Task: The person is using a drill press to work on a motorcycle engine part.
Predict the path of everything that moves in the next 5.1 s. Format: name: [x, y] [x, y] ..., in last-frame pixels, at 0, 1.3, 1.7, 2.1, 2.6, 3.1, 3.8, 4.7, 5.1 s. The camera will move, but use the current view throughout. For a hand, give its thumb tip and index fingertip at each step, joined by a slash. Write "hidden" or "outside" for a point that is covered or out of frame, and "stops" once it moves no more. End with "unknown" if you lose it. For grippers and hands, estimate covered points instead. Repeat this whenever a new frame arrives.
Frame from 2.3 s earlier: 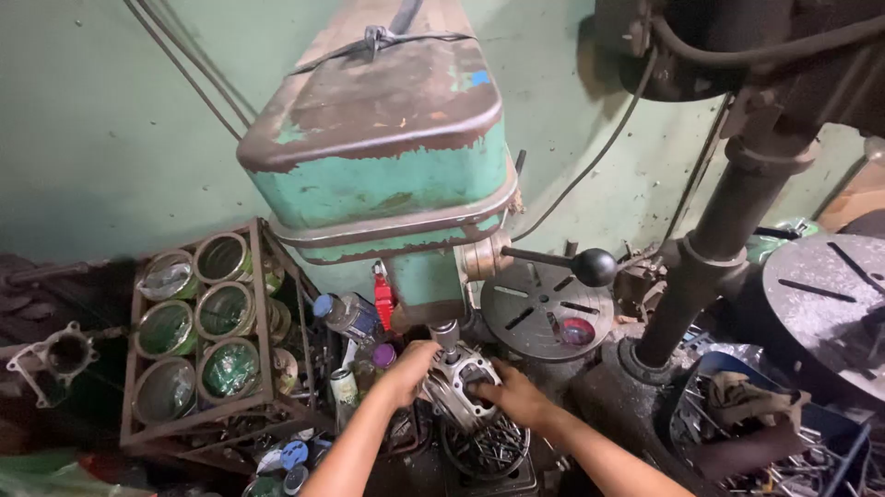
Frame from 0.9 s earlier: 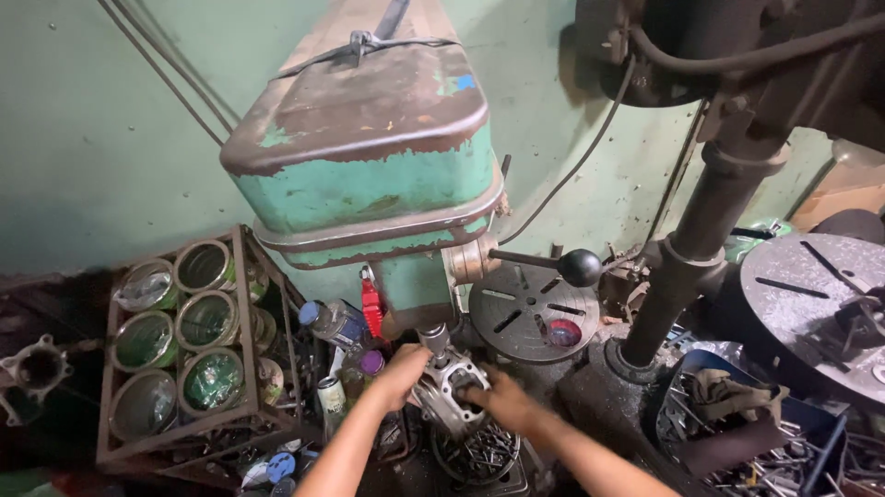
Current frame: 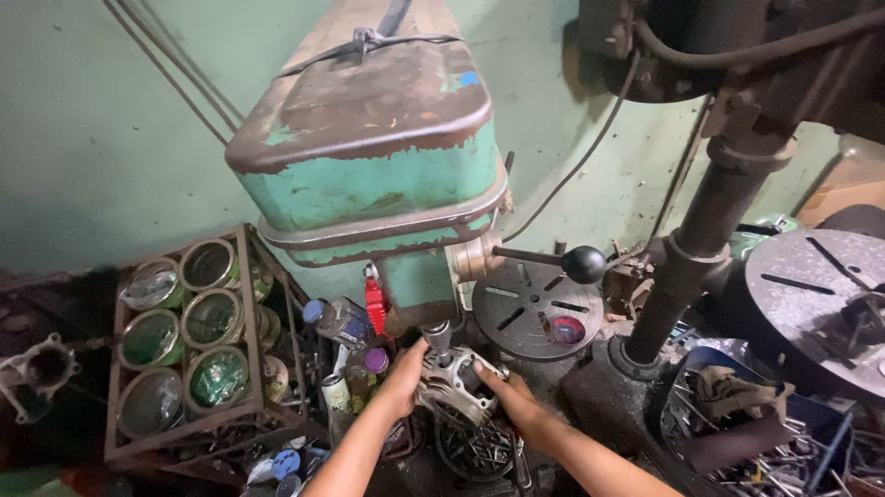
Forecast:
left hand: [430, 334]/[452, 353] [431, 351]/[445, 361] [428, 351]/[445, 359] [430, 344]/[444, 359] [429, 346]/[444, 356] [433, 342]/[446, 355] [442, 333]/[447, 340] [445, 333]/[443, 333] [445, 329]/[440, 330]
right hand: [481, 366]/[488, 376] [477, 372]/[489, 382] [472, 378]/[470, 384] [474, 374]/[492, 385] [473, 374]/[473, 383] [476, 370]/[484, 381] [471, 380]/[479, 376] [472, 374]/[472, 373] [473, 379]/[479, 376]

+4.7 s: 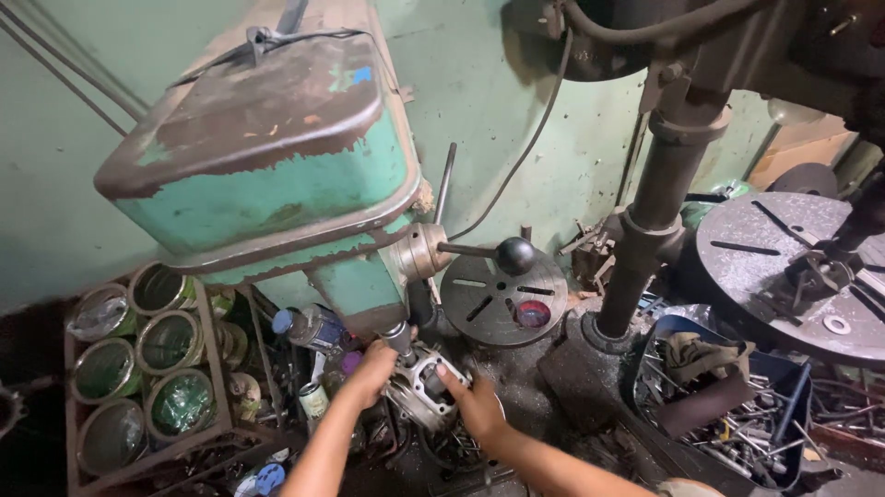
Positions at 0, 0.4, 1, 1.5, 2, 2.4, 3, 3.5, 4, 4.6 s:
silver motorcycle cylinder head: [427, 391] [427, 393] [428, 393] [446, 413] [459, 419] [457, 410] [436, 409] [433, 405] [424, 401] [421, 396]
left hand: [411, 333]/[413, 334] [411, 329]/[410, 330] [419, 338]/[414, 337] [355, 317]/[354, 321] [299, 229]/[277, 213] [402, 385]/[421, 409] [395, 379]/[435, 385] [396, 370]/[437, 383] [389, 369]/[427, 371] [386, 364]/[425, 368]
right hand: [441, 372]/[444, 370] [443, 376]/[452, 373] [441, 374]/[447, 370] [458, 396]/[468, 400] [478, 399]/[489, 401] [475, 402]/[480, 418] [446, 416]/[461, 401] [441, 410]/[455, 401] [439, 405]/[454, 389] [432, 405]/[446, 394]

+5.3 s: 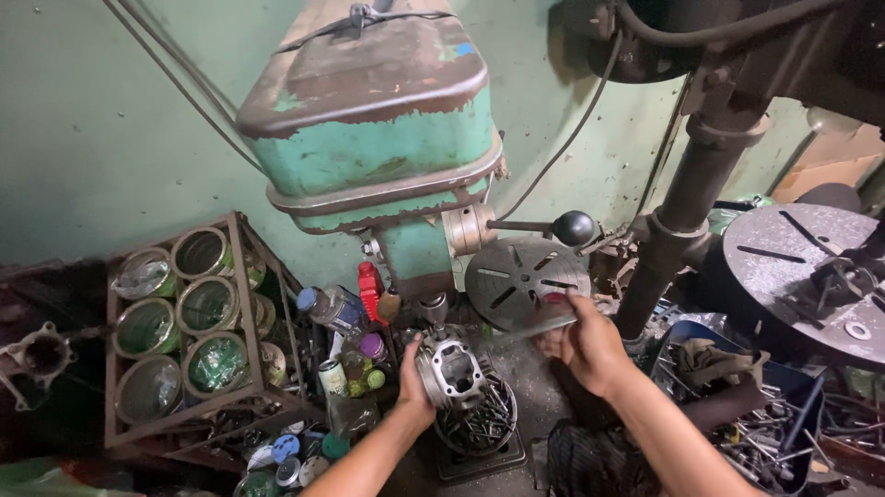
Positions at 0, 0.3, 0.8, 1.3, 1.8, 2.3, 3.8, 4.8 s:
steel combination wrench: [536, 329] [524, 331] [508, 344] [385, 377] [388, 373] [395, 376] [500, 316] [496, 335]
left hand: [418, 336]/[451, 340] [418, 336]/[450, 342] [417, 337]/[449, 338] [415, 362]/[442, 362] [388, 394]/[420, 393] [412, 371]/[442, 372] [422, 327]/[450, 333] [421, 327]/[454, 334]
right hand: [570, 296]/[549, 314] [557, 309]/[527, 323] [548, 307]/[517, 322] [350, 404]/[361, 388] [355, 397]/[368, 380] [363, 401]/[379, 386] [531, 290]/[508, 311] [526, 213]/[513, 225]

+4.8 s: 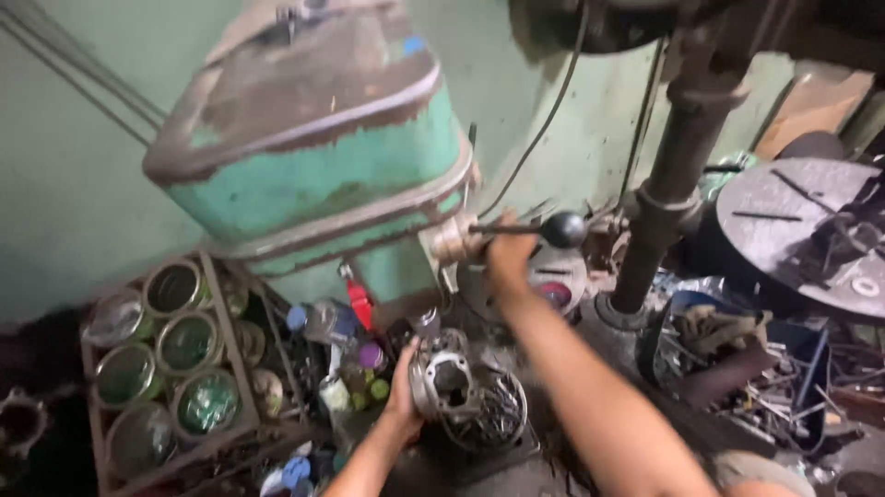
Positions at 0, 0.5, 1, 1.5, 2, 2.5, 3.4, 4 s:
left hand: [414, 346]/[451, 348] [407, 366]/[409, 355] [319, 219]/[307, 197] [414, 325]/[425, 344] [444, 327]/[446, 334] [442, 329]/[443, 335] [436, 328]/[443, 337] [432, 330]/[440, 330]
right hand: [511, 213]/[499, 226] [469, 376]/[477, 334] [471, 377]/[468, 344] [469, 384]/[460, 377] [466, 379]/[469, 358] [468, 382]/[470, 372] [468, 380]/[477, 372] [467, 378]/[481, 357]

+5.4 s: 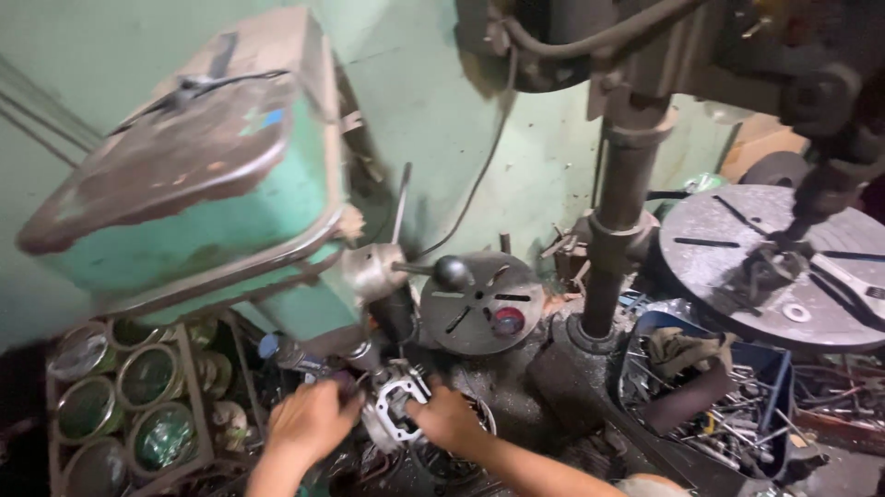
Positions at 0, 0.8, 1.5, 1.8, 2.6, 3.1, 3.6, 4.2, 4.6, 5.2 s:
silver motorcycle cylinder head: [396, 410] hidden hidden [383, 398] [393, 404] [391, 401] [392, 405] [405, 399] stops
left hand: [367, 394]/[353, 392] [529, 353]/[517, 330] [521, 348]/[512, 333] [525, 344]/[524, 319] [358, 409]/[382, 392] [359, 410]/[380, 399] [353, 341]/[369, 349] [375, 361]/[391, 362] [378, 349]/[393, 356] [379, 348]/[392, 355]

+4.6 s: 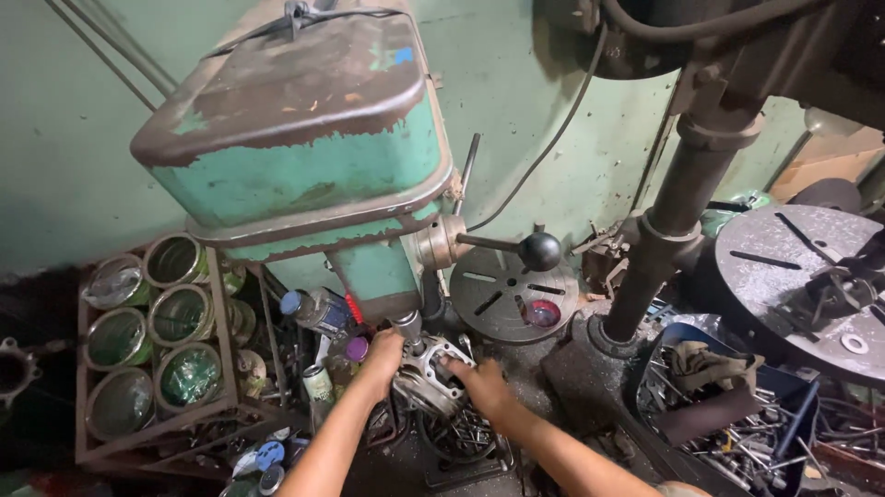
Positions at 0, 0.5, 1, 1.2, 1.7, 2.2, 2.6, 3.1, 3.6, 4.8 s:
left hand: [408, 326]/[421, 334] [411, 325]/[422, 333] [408, 320]/[419, 332] [409, 318]/[420, 335] [410, 328]/[421, 334] [394, 345]/[402, 342] [398, 339]/[408, 336] [409, 325]/[408, 328] [412, 318]/[418, 321] [409, 321]/[418, 328]
right hand: [446, 363]/[457, 372] [447, 363]/[445, 364] [448, 364]/[454, 373] [446, 362]/[451, 370] [447, 363]/[449, 363] [452, 366]/[454, 363] [444, 369]/[450, 369] [448, 365]/[447, 367] [447, 363]/[446, 357] [445, 365]/[448, 369]

